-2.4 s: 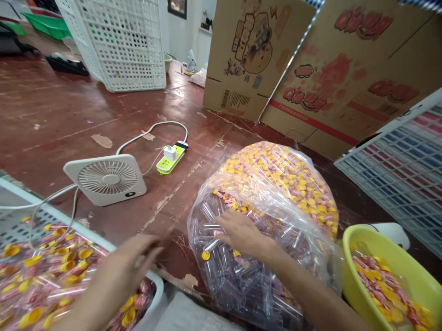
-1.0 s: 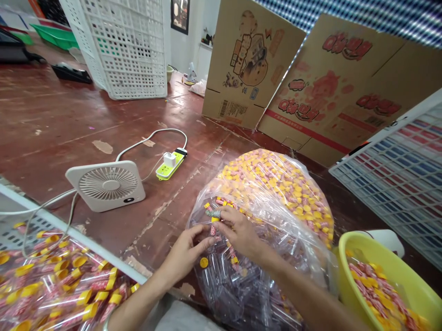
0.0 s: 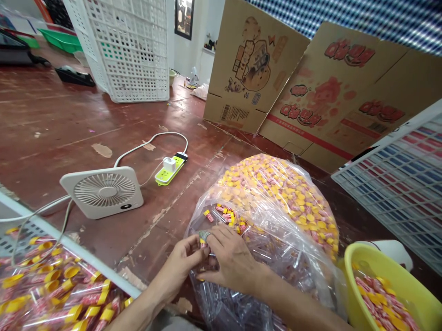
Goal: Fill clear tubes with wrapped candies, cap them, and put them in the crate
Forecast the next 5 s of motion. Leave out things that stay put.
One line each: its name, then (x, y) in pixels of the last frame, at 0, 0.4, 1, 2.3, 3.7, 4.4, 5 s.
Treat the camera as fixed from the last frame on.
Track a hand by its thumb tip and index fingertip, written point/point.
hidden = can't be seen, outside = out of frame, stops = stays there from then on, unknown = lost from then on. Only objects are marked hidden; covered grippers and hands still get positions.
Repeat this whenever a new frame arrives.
clear plastic tube: (204, 251) (190, 238) (191, 237) (190, 255) hidden hidden hidden
pink candy with yellow cap: (203, 243) (193, 232) (194, 231) (191, 244) hidden hidden hidden
clear plastic tube: hidden hidden hidden hidden hidden (205, 232) (191, 243)
left hand: (215, 249)/(211, 248) (194, 235)/(200, 230) (198, 231)/(201, 220) (209, 240)/(204, 234) unknown
right hand: (199, 273)/(205, 247) (246, 169)/(248, 166) (236, 192)/(236, 187) (235, 229)/(236, 222) (226, 224)/(227, 226) (235, 228)/(242, 228) (231, 236)/(231, 234)

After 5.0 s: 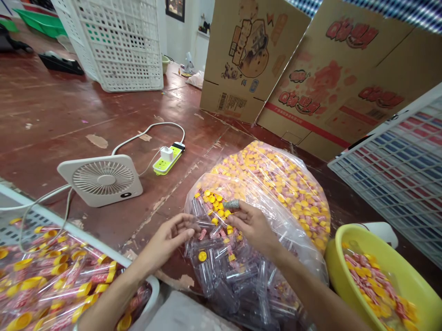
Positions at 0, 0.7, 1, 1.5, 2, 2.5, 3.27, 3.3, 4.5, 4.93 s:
clear plastic tube: (190, 225) (166, 222) (165, 220) (166, 219) (167, 218) (168, 217) (200, 249) (200, 249) (180, 243) (188, 243)
pink candy with yellow cap: hidden hidden hidden hidden hidden hidden (203, 237) (203, 238) (184, 237) (192, 236)
pink candy with yellow cap: hidden hidden hidden hidden hidden hidden hidden hidden (221, 202) (218, 220)
left hand: (196, 228)/(196, 221) (176, 224)/(170, 223) (176, 221)/(170, 220) unknown
right hand: (228, 218)/(228, 216) (224, 224)/(225, 227) (227, 230)/(231, 233) (250, 222)/(250, 218) (401, 261)/(395, 253) (223, 207)/(217, 207) (202, 246)/(207, 240) (200, 253)/(205, 241) (222, 209)/(219, 205) (224, 220)/(221, 211)

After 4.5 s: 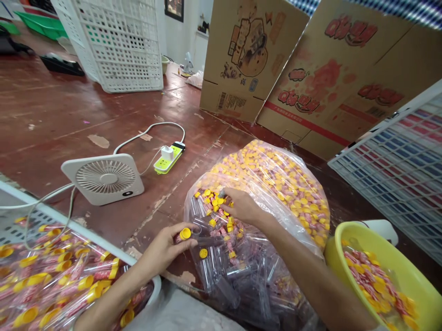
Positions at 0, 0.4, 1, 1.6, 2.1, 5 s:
clear plastic tube: (181, 240) (188, 240) (171, 237) (188, 239) (185, 240) hidden
pink candy with yellow cap: (184, 234) (192, 233) (174, 232) (191, 232) (187, 233) hidden
clear plastic tube: (195, 230) (202, 230) (184, 228) (200, 240) (198, 242) hidden
pink candy with yellow cap: (221, 200) (218, 217) hidden hidden hidden hidden
left hand: (197, 239)/(200, 233) (205, 238)/(205, 237) (189, 233)/(188, 234) (207, 236)/(204, 239) (203, 235)/(199, 243) (117, 259)/(126, 253)
right hand: (221, 207)/(219, 203) (223, 216)/(221, 208) (221, 204)/(218, 206) (207, 215)/(206, 215) (191, 257)/(197, 233) (224, 226)/(222, 230)

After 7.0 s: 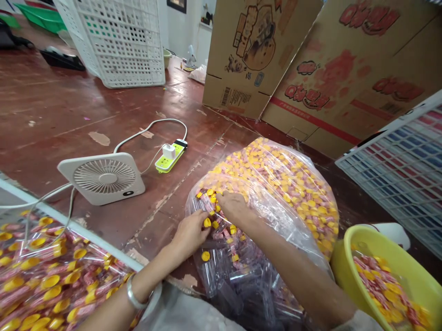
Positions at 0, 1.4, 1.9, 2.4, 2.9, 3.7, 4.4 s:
clear plastic tube: (204, 229) (202, 245) (185, 244) (169, 243) (182, 251) hidden hidden
pink candy with yellow cap: (207, 222) (205, 237) (188, 237) (173, 237) (185, 243) hidden hidden
clear plastic tube: hidden (216, 246) (198, 244) (181, 242) (193, 249) hidden hidden
pink candy with yellow cap: hidden (216, 232) (200, 233) (184, 234) (196, 240) hidden hidden
clear plastic tube: hidden hidden hidden (193, 234) (204, 249) hidden hidden
pink candy with yellow cap: hidden hidden hidden (213, 220) (206, 234) hidden hidden
left hand: (208, 225)/(211, 225) (227, 243)/(221, 244) (220, 232)/(217, 228) (192, 243)/(187, 245) (208, 245)/(208, 245) unknown
right hand: (227, 204)/(221, 201) (207, 260)/(216, 242) (235, 212)/(235, 215) (215, 224)/(214, 222) (204, 243)/(214, 241) (220, 232)/(222, 233) (237, 215)/(235, 214)

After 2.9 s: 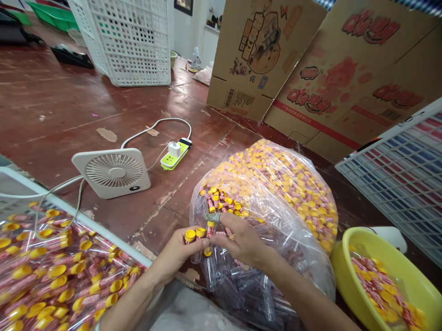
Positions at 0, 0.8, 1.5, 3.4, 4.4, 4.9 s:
clear plastic tube: hidden hidden (208, 225) hidden (191, 242) (174, 233)
right hand: (209, 237)/(219, 236) (222, 228)/(225, 230) (240, 212)/(238, 211) (339, 239)/(332, 235) (231, 208)/(229, 210) (221, 217)/(222, 214)

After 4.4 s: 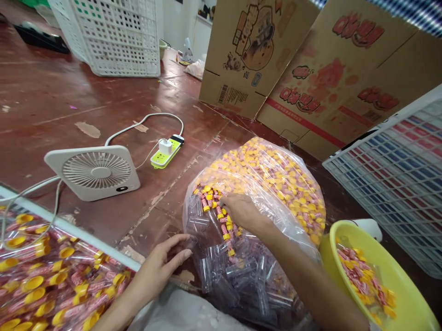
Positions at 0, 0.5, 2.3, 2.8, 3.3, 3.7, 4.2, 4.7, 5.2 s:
clear plastic tube: (185, 245) (167, 238) hidden hidden (183, 235) (202, 235) (217, 245) (219, 245) (195, 227)
pink candy with yellow cap: hidden hidden hidden hidden hidden (260, 250) (233, 237) (220, 235) (198, 225)
left hand: (194, 248)/(198, 239) (184, 242)/(178, 245) unknown
right hand: (225, 207)/(223, 209) (215, 216)/(216, 214) unknown

